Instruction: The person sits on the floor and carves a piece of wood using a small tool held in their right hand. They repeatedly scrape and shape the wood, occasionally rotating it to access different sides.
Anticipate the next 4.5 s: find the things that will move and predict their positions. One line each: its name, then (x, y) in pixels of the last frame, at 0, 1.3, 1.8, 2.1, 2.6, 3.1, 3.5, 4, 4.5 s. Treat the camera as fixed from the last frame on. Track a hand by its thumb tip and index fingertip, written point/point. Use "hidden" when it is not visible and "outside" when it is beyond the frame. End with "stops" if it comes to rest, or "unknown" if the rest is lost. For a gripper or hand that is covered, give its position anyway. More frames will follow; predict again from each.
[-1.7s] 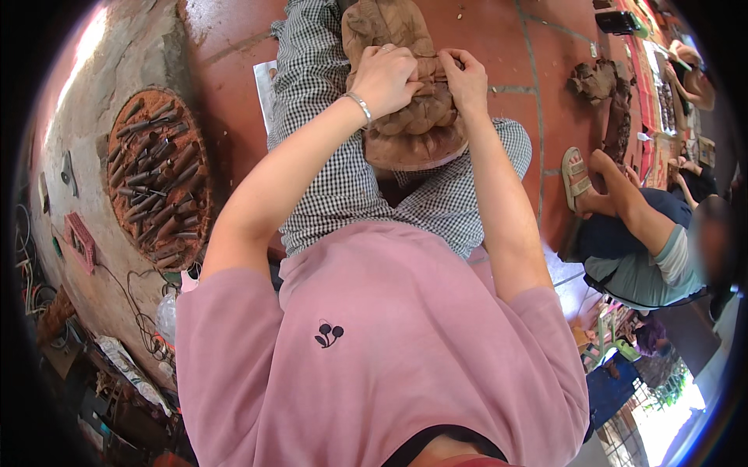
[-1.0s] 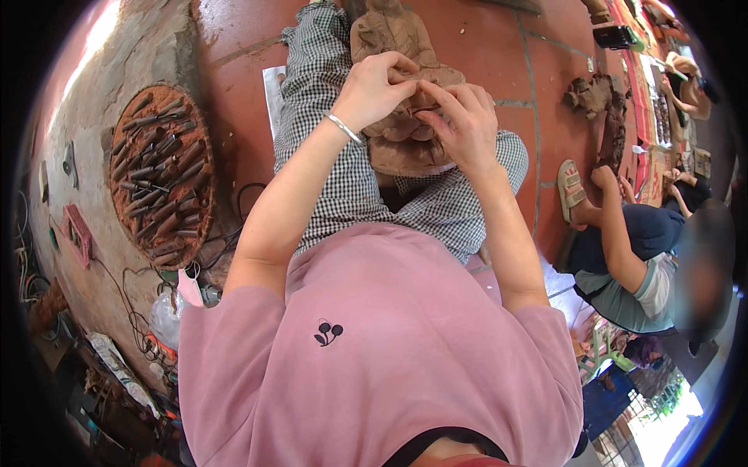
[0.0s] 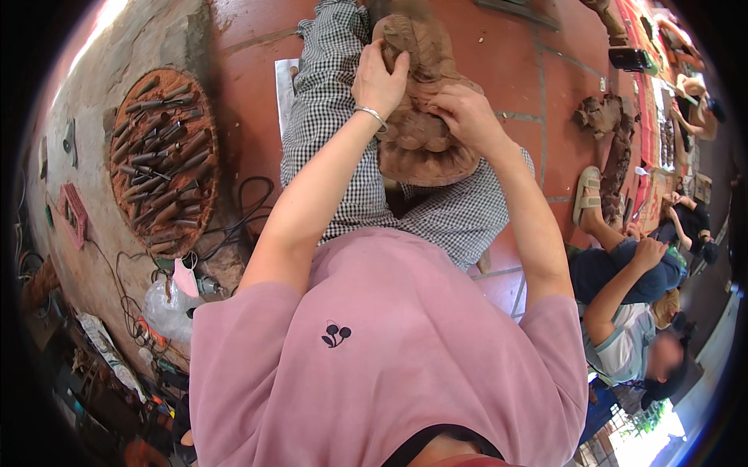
small brown sanding tool: (425, 103) (435, 105) (449, 105) (453, 102) (462, 85) (436, 99) (429, 97) (427, 98) (420, 89)
right hand: (435, 109)/(434, 104) (442, 110)/(438, 104) (449, 108)/(445, 103) (451, 106)/(446, 101) (464, 95)/(460, 90) (440, 102)/(435, 96) (439, 102)/(435, 93) (438, 101)/(435, 95) (432, 94)/(427, 88)

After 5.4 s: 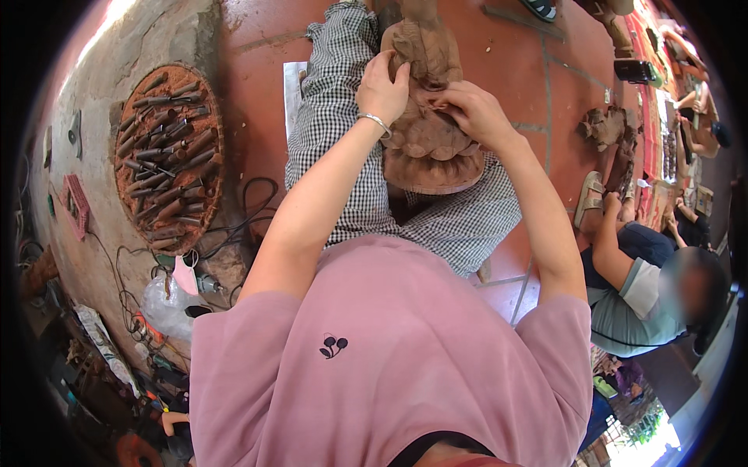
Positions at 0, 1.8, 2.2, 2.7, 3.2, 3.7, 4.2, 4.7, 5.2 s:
carved wooden statue: (427, 97) (428, 100) (433, 97) (436, 85) (427, 80) (428, 80) (431, 84) (429, 79) (429, 77)
small brown sanding tool: (436, 104) (432, 110) (478, 88) (413, 85) (430, 93) (423, 92) (416, 93) (427, 93) (436, 87)
left hand: (406, 66)/(391, 53) (409, 65)/(392, 52) (408, 62)/(387, 44) (413, 94)/(407, 85) (434, 96)/(432, 91) (423, 95)/(421, 93) (422, 94)/(418, 90) (429, 92)/(424, 91) (434, 89)/(430, 87)
right hand: (443, 106)/(439, 99) (454, 113)/(439, 106) (491, 101)/(485, 89) (477, 124)/(478, 108) (475, 100)/(477, 94) (475, 98)/(470, 91) (471, 98)/(467, 91) stops

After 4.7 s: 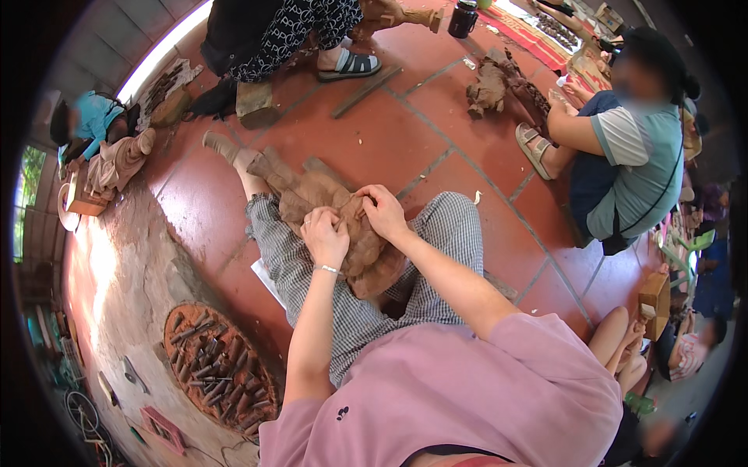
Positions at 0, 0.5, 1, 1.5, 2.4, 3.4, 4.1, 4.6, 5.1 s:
left hand: (340, 221)/(335, 224) (342, 215)/(337, 217) (338, 224)/(334, 224) (336, 230)/(331, 227) (329, 219)/(322, 220) (328, 215)/(322, 215) (328, 211)/(324, 212) (340, 215)/(335, 216) (340, 221)/(334, 223)

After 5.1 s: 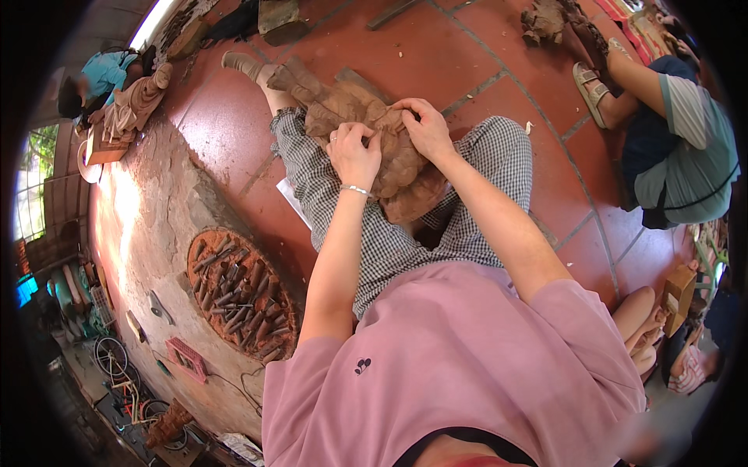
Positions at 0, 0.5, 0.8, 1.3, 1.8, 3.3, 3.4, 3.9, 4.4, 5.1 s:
small brown sanding tool: (374, 134) (368, 138) (368, 134) (367, 134) (372, 131) (378, 151) (375, 151) (382, 152) (383, 137) hidden
left hand: (375, 137)/(368, 138) (366, 140)/(359, 142) (367, 137)/(362, 140) (367, 137)/(361, 142) (369, 132)/(364, 136) (375, 151)/(369, 145) (375, 155)/(369, 149) (382, 154)/(374, 153) (385, 139)/(376, 138) (378, 148)/(370, 146)

